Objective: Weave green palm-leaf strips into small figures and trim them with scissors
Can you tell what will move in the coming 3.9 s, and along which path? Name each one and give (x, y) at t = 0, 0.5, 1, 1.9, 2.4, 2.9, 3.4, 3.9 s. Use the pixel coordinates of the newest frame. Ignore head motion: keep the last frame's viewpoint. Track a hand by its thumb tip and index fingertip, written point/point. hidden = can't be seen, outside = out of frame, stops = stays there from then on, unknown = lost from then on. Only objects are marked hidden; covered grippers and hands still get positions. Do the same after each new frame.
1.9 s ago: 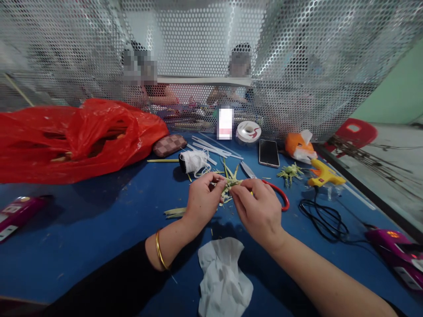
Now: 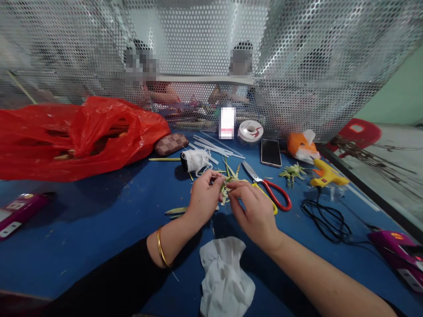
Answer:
green palm-leaf weaving with long strips: (222, 183) (222, 183) (222, 184) (223, 186) (216, 199) (218, 209) stops
right hand: (233, 195)/(230, 201) (234, 194)/(230, 200) (234, 195)/(231, 200) (239, 193)/(234, 200) (236, 185)/(237, 191) (240, 180)/(244, 187) stops

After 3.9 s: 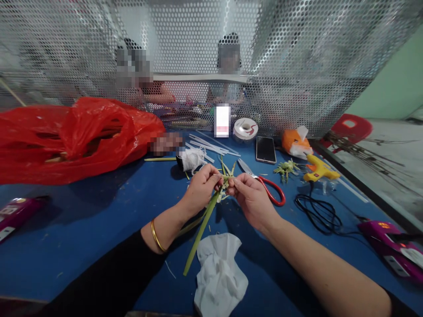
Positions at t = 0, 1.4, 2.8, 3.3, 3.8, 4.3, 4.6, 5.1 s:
green palm-leaf weaving with long strips: (211, 206) (215, 219) (211, 204) (212, 204) (212, 205) (224, 189) (224, 189) (212, 201)
left hand: (222, 174)/(220, 180) (240, 194)/(235, 198) (229, 183)/(223, 182) (229, 183)/(225, 182) (227, 182)/(226, 182) (220, 183)/(228, 183) (222, 183)/(229, 184) (228, 181)/(225, 180)
right hand: (233, 178)/(237, 185) (227, 184)/(231, 190) (231, 184)/(230, 189) (233, 178)/(231, 176) (226, 183)/(227, 185) (226, 183)/(226, 183) (225, 185)/(226, 185) (235, 182)/(230, 187)

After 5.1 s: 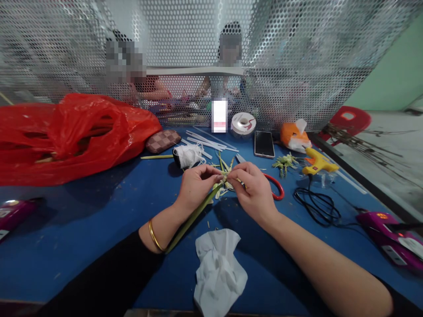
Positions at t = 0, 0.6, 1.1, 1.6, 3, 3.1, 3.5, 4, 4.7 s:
green palm-leaf weaving with long strips: (210, 197) (202, 196) (205, 204) (204, 205) (218, 173) (217, 173) hidden hidden (190, 198)
scissors with red and yellow handles: (267, 179) (267, 179) (267, 179) (267, 179) (267, 179) (267, 179) (267, 179) (253, 177) (249, 166)
left hand: (225, 176)/(222, 176) (216, 168)/(212, 170) (220, 168)/(216, 173) (219, 169)/(214, 173) (222, 178)/(223, 174) (220, 172)/(219, 173) (215, 165)/(211, 167) (212, 165)/(209, 166) (207, 163)/(201, 161)
right hand: (232, 178)/(227, 183) (227, 185)/(224, 192) (227, 179)/(229, 184) (225, 181)/(227, 188) (233, 175)/(233, 181) (232, 176)/(232, 183) (221, 197)/(227, 204) (259, 186)/(257, 177) (242, 172)/(242, 171)

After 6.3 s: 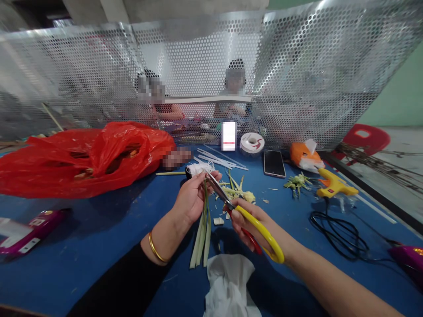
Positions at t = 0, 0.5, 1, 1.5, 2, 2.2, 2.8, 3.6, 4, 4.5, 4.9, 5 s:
green palm-leaf weaving with long strips: (204, 221) (205, 222) (206, 222) (209, 227) (211, 226) (215, 229) (292, 171) (255, 190) (239, 182) (252, 156) (254, 169) (254, 169)
scissors with red and yellow handles: (242, 217) (240, 218) (241, 217) (256, 194) (264, 203) stops
crumpled white tissue: (231, 286) (231, 286) (231, 286) (231, 286) (231, 286) (231, 286) (245, 300) (225, 211) stops
left hand: (206, 174)/(211, 172) (204, 173)/(211, 172) (204, 174)/(211, 173) (212, 178)/(215, 177) (223, 178)/(220, 181) (235, 189)/(229, 192) outside/(244, 284) (271, 178)/(265, 182) (253, 178)/(245, 178) (240, 168)/(238, 171) (248, 176)/(250, 178) (247, 179)/(251, 177)
right hand: (229, 209)/(230, 214) (227, 210)/(227, 218) (226, 209)/(238, 225) (256, 195)/(258, 188) (242, 196)/(238, 195) (225, 213)/(223, 210) (334, 157)/(332, 160) (276, 145)/(269, 153) (245, 163)/(251, 173) (256, 157)/(258, 165) (258, 154)/(267, 168) (258, 154)/(268, 168)

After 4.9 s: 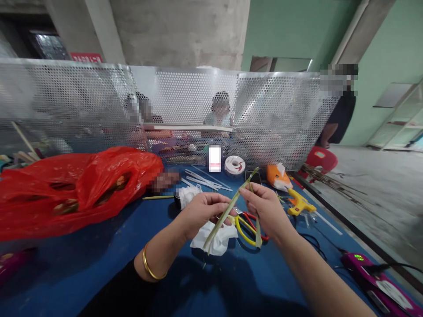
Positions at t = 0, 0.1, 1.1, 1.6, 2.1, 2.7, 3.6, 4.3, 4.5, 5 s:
green palm-leaf weaving with long strips: (237, 199) (236, 200) (238, 196) (243, 191) (231, 204) (232, 217) (225, 209) (215, 203) (216, 202) (227, 214)
left hand: (232, 206)/(234, 206) (232, 209)/(235, 206) (231, 203)/(232, 206) (230, 210)/(234, 206) (225, 205)/(229, 189) (223, 206)/(233, 177) (229, 211)/(233, 210) (219, 191)/(222, 192) (220, 190)/(224, 192) (232, 204)/(238, 208)
right hand: (239, 188)/(247, 198) (239, 188)/(247, 198) (239, 188)/(244, 194) (247, 184)/(252, 190) (230, 196)/(234, 204) (230, 195)/(235, 204) (233, 203)/(233, 201) (229, 207)/(230, 207) (227, 209)/(229, 212) (228, 195)/(228, 200)

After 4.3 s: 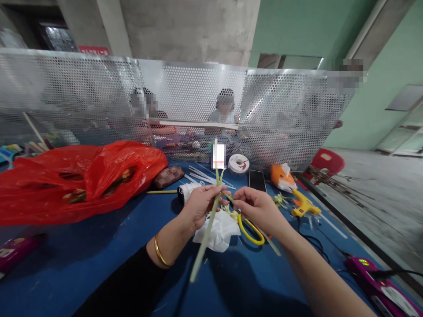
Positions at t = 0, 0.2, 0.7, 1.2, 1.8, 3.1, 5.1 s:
green palm-leaf weaving with long strips: (219, 199) (220, 198) (232, 210) (229, 207) (226, 203) (219, 197) (219, 212)
left hand: (224, 187)/(227, 189) (225, 187)/(228, 189) (236, 201)/(242, 206) (233, 197)/(238, 200) (230, 196)/(233, 197) (221, 189)/(222, 185) (229, 191)/(231, 197)
right hand: (234, 204)/(234, 204) (231, 206)/(233, 209) (233, 192)/(232, 197) (237, 195)/(237, 200) (241, 190)/(237, 194) (229, 204)/(234, 211) (225, 217)/(216, 218)

